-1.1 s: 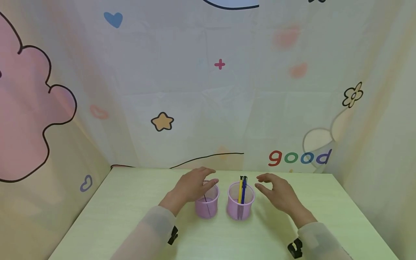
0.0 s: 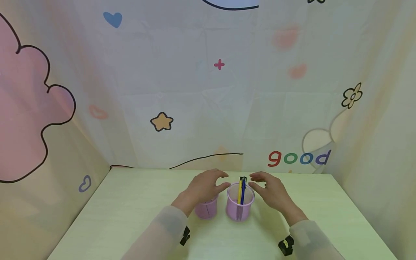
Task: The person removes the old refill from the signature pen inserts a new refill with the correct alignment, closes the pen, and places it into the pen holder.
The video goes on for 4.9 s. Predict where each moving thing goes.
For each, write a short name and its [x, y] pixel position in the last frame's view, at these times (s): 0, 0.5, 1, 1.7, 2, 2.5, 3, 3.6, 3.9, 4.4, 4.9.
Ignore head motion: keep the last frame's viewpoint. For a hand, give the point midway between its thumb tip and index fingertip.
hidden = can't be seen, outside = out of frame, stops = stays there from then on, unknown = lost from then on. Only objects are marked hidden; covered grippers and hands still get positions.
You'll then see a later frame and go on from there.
yellow and black pen: [239, 197] [239, 197] [239, 197] [239, 197] [239, 196] [239, 195] [239, 193] [236, 189] stops
left hand: [230, 176] [232, 177] [235, 177] [239, 177] [239, 178] [240, 178] [239, 176] [240, 173] stops
right hand: [249, 176] [247, 175] [243, 174] [240, 174] [240, 174] [239, 173] [239, 171] [239, 168] [239, 166] stops

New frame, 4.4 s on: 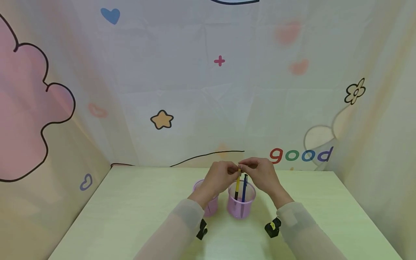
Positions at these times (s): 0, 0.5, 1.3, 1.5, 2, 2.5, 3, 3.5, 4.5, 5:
left hand: [241, 169] [240, 168] [239, 167] [238, 166] [237, 166] [236, 164] [234, 162] [232, 164] [225, 169] [223, 172]
right hand: [240, 163] [239, 162] [238, 163] [238, 165] [237, 173] [238, 176] [238, 180] [238, 182] stops

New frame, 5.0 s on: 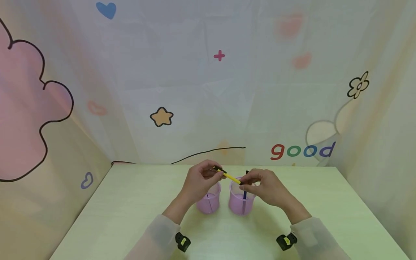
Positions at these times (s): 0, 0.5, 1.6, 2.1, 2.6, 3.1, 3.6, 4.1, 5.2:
yellow and black pen: [234, 180] [233, 182] [231, 188] [231, 190] [231, 192] [230, 194] [229, 196] [227, 198] [228, 202]
left hand: [224, 169] [222, 173] [220, 181] [220, 184] [218, 187] [218, 189] [220, 191] [221, 193] [228, 199]
right hand: [240, 182] [241, 184] [240, 188] [239, 189] [239, 191] [238, 193] [237, 193] [235, 194] [236, 198]

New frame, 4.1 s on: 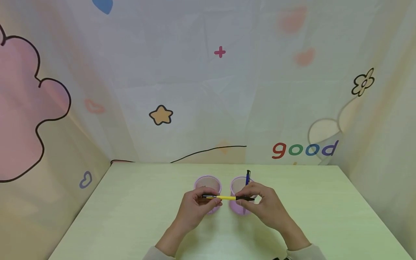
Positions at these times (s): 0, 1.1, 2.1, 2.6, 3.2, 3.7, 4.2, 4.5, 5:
left hand: [221, 193] [229, 199] stops
right hand: [236, 195] [237, 198] [237, 200] [236, 200] [238, 200] [239, 197] [244, 195] [245, 197] [246, 199]

